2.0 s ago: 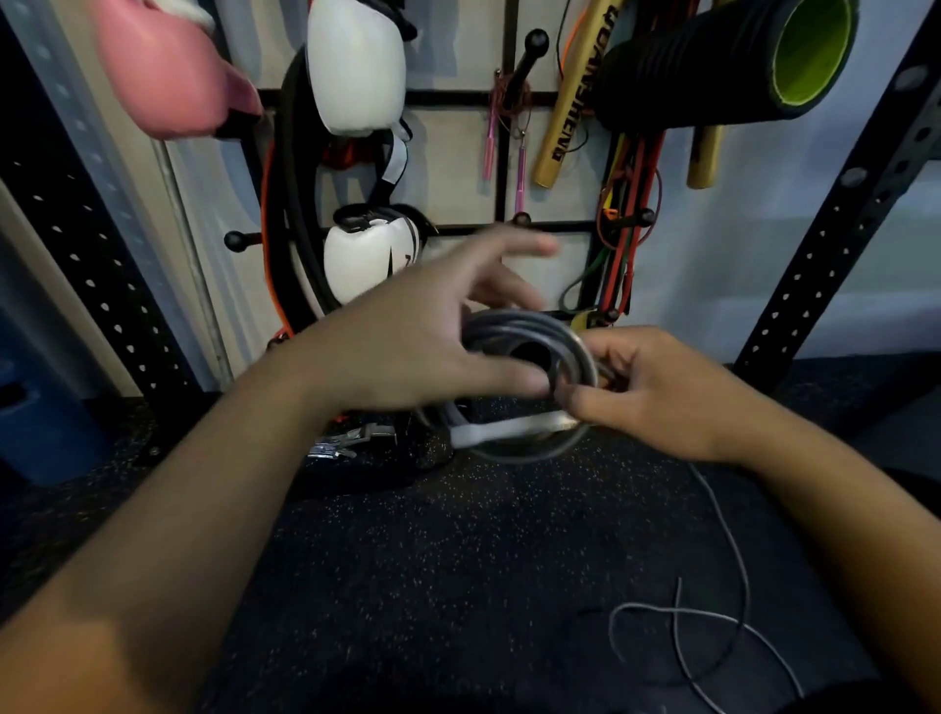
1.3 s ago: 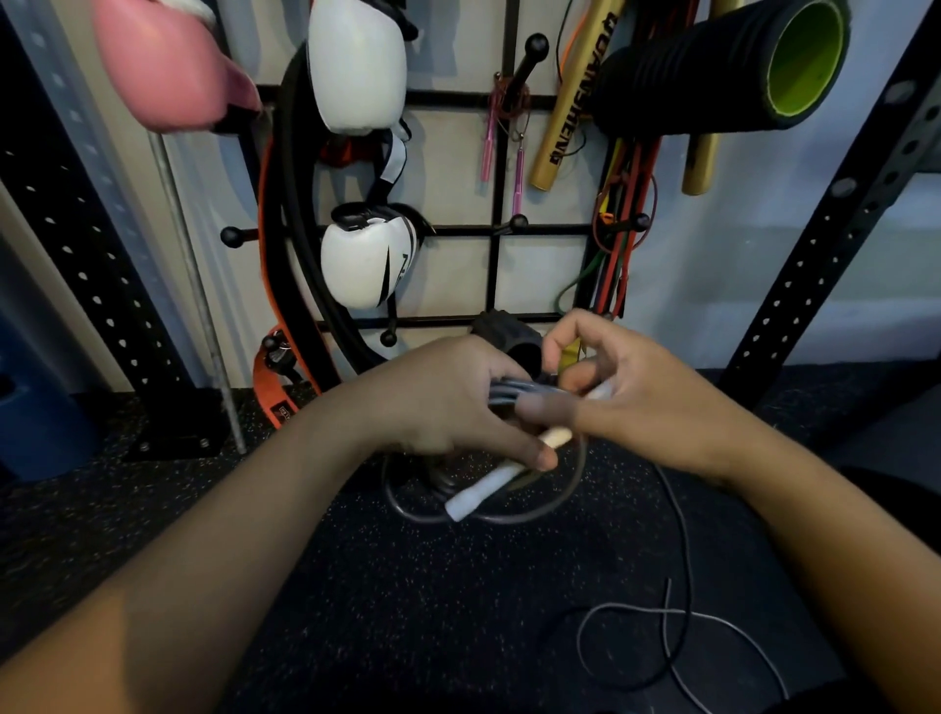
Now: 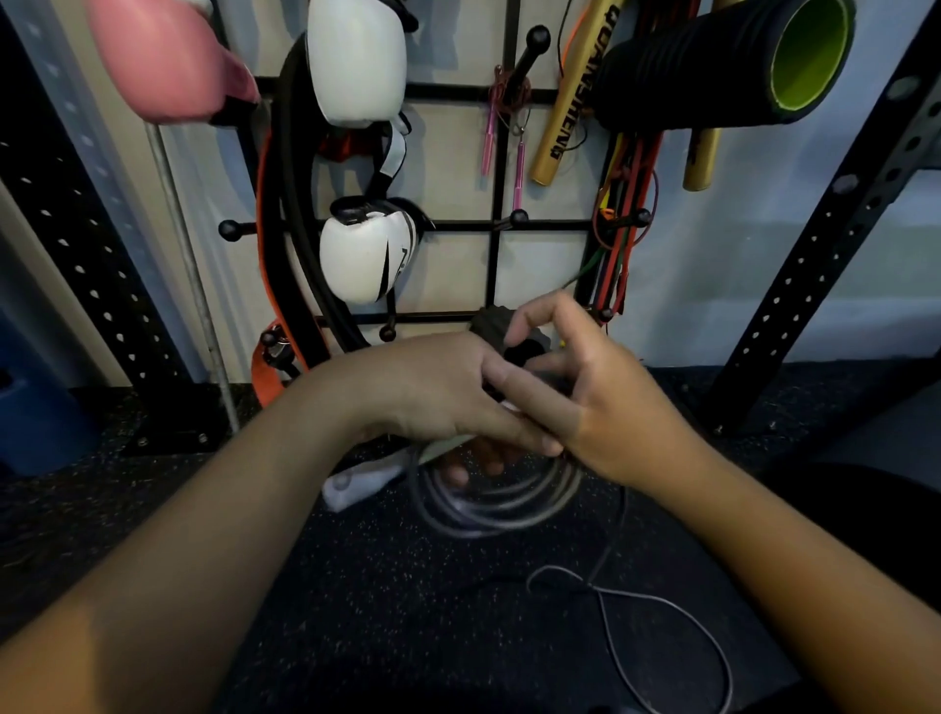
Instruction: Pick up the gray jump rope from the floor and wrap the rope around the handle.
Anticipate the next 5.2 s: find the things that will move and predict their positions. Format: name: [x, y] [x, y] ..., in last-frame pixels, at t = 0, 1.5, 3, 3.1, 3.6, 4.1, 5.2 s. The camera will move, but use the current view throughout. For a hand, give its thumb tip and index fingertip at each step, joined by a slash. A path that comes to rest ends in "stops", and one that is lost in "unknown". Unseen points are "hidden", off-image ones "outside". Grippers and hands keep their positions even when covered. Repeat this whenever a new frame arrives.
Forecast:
gray jump rope with white handle: [493, 464] [499, 399] [532, 434] [529, 437] [529, 453] [466, 255] [500, 436]
left hand: [553, 446]/[542, 438] [539, 458]/[560, 343] [526, 460]/[536, 371] [534, 455]/[535, 397] [572, 425]/[557, 400] [425, 225]/[444, 285] [549, 476]/[566, 383]
right hand: [492, 370]/[514, 343] [524, 415]/[538, 416] [511, 413]/[515, 394] [505, 408]/[522, 365] [523, 333]/[540, 360] [577, 293]/[497, 332] [511, 427]/[529, 412]

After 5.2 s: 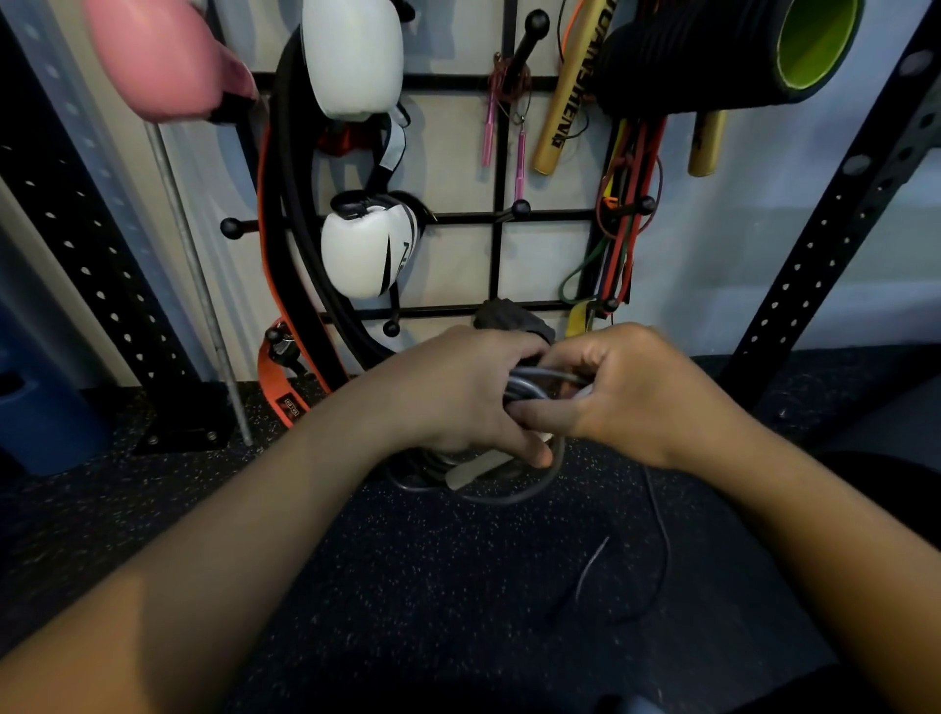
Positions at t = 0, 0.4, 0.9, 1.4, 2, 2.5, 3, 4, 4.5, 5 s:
gray jump rope with white handle: [503, 427] [499, 404] [502, 316] [538, 392] [529, 426] [467, 271] [504, 307] [499, 343] [519, 332] [540, 456]
left hand: [553, 466]/[569, 373] [558, 405]/[549, 361] [491, 242]/[492, 260] [535, 390]/[527, 223] [566, 387]/[556, 382] [416, 238]/[443, 298] [479, 275]/[458, 235] [516, 288]/[506, 289] [510, 266]/[484, 258] [554, 450]/[545, 405]
right hand: [513, 418]/[532, 403] [525, 319]/[560, 334] [567, 271]/[520, 305] [531, 365]/[524, 368] [565, 284]/[553, 326] [574, 282]/[487, 316] [545, 319]/[548, 347] [648, 230]/[565, 317] [546, 315]/[523, 282] [523, 399]/[517, 348]

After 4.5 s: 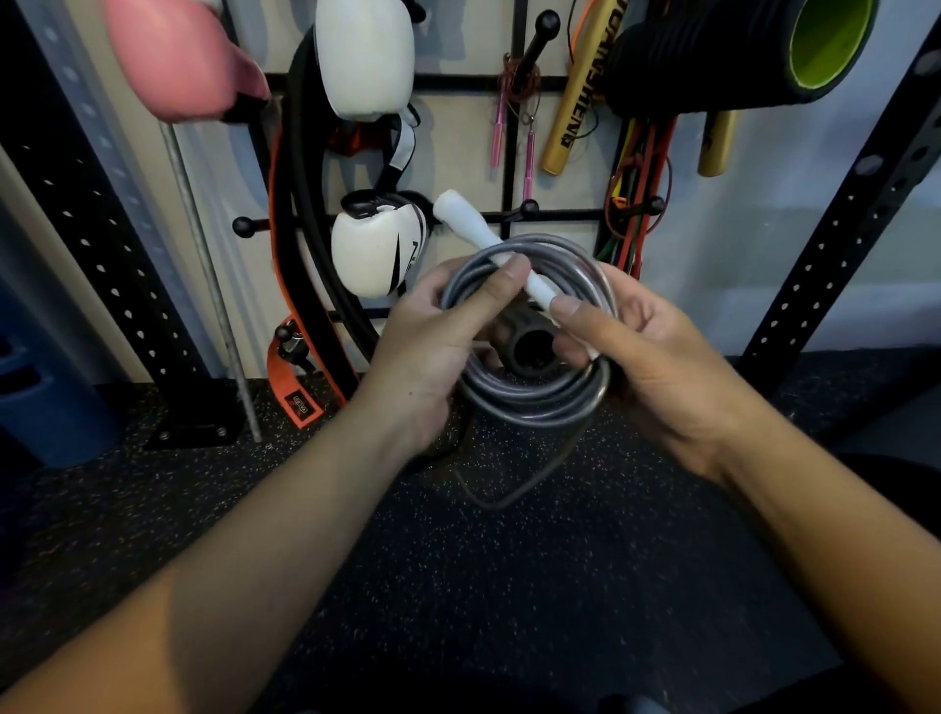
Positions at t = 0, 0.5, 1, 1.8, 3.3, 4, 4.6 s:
gray jump rope with white handle: [529, 330] [549, 453] [554, 343] [530, 281] [522, 355] [545, 446] [534, 371]
left hand: [522, 265]/[495, 257] [563, 447]/[554, 403] [542, 302]/[530, 315] [518, 295]/[501, 275] [521, 294]/[513, 310] [530, 449]/[546, 388] [530, 331]/[540, 295]
right hand: [556, 313]/[534, 280] [534, 396]/[527, 346] [642, 267]/[609, 326] [563, 320]/[571, 349] [561, 315]/[535, 349] [529, 409]/[521, 389] [584, 311]/[541, 303]

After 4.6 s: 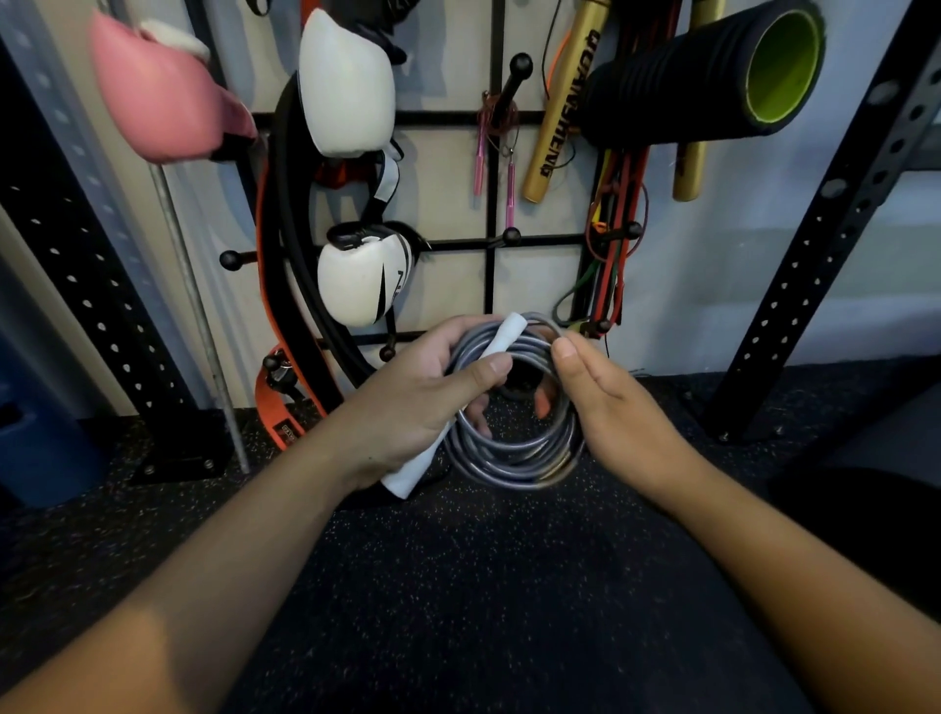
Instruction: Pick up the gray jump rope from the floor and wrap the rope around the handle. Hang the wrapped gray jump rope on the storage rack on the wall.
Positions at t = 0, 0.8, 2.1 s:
gray jump rope with white handle: [512, 402] [555, 262] [503, 254]
left hand: [505, 363]/[515, 327] [535, 221]/[517, 189] [487, 240]/[479, 218]
right hand: [558, 343]/[516, 335] [601, 201]/[565, 202] [524, 232]/[519, 233]

